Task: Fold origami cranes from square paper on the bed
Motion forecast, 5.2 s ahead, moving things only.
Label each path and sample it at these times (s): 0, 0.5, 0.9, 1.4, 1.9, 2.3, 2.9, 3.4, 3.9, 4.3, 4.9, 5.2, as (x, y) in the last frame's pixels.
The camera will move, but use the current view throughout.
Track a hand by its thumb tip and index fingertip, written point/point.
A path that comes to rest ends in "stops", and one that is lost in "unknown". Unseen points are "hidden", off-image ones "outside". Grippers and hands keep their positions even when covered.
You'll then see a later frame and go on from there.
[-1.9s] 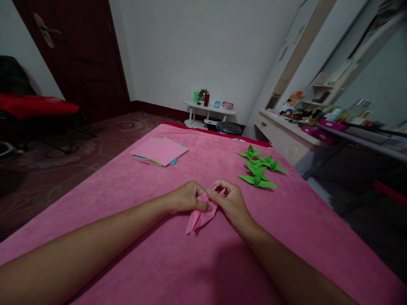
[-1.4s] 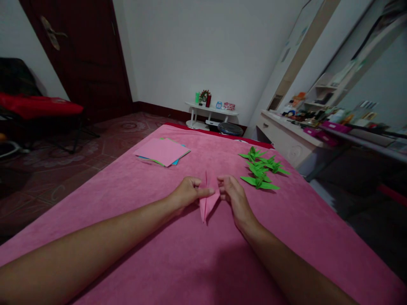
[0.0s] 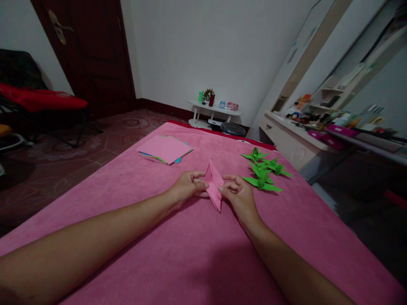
pink folded origami paper: (214, 185) (212, 177) (215, 178) (213, 178) (214, 187) (215, 189) (214, 204) (215, 187) (209, 198) (214, 202) (206, 205) (206, 206)
left hand: (214, 186)/(214, 178) (216, 183)/(212, 178) (213, 185)/(211, 177) (211, 187)/(212, 180) (214, 187)/(211, 191) (218, 188)/(214, 194) (217, 202)/(213, 205) (210, 190)/(211, 180) (211, 182)/(207, 175) (213, 182)/(213, 184) (217, 185)/(218, 189) (218, 186)/(221, 188)
right hand: (220, 187)/(224, 180) (217, 187)/(222, 177) (219, 188)/(225, 177) (219, 187)/(225, 178) (223, 182)/(222, 190) (220, 186)/(223, 195) (217, 188)/(217, 189) (225, 183)/(226, 186) (217, 188)/(218, 194) (219, 186)/(220, 193) (216, 191)/(219, 201) (217, 189)/(221, 203)

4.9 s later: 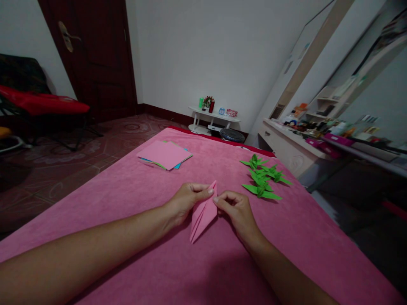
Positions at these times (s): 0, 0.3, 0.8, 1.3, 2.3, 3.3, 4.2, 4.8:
pink folded origami paper: (205, 213) (205, 215) (205, 217) (206, 219) (202, 220) (204, 223) (204, 220) (208, 221)
left hand: (216, 193)/(218, 197) (217, 194)/(220, 196) (220, 196)/(223, 194) (221, 197)/(223, 196) (220, 200)/(215, 193) (220, 201)/(221, 199) (221, 199)/(211, 187) (221, 198)/(220, 204)
right hand: (215, 199)/(218, 209) (216, 197)/(220, 211) (219, 194)/(221, 196) (220, 195)/(222, 191) (223, 198)/(222, 194) (228, 191)/(221, 199) (221, 193)/(222, 197) (225, 193)/(225, 199)

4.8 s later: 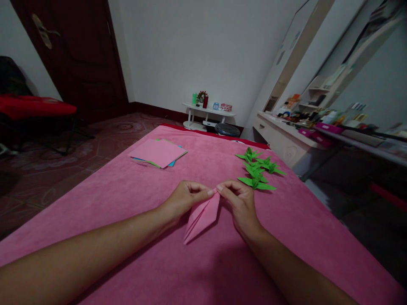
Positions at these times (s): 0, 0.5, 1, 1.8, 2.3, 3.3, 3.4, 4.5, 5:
pink folded origami paper: (203, 216) (209, 234) (208, 178) (213, 185) (209, 183) (210, 178) (208, 180) (210, 186) (211, 190)
left hand: (215, 193)/(214, 198) (216, 207)/(203, 212) (202, 178)/(195, 178) (207, 185)/(208, 188) (197, 184)/(202, 186) (200, 179)/(200, 175) (201, 178)/(199, 171) (196, 187)/(203, 189) (204, 199)/(210, 197)
right hand: (219, 187)/(219, 193) (211, 193)/(214, 198) (220, 181)/(218, 181) (225, 179)/(223, 184) (225, 187)/(219, 185) (224, 182)/(222, 182) (223, 181)/(220, 181) (220, 186)/(220, 182) (227, 195)/(215, 193)

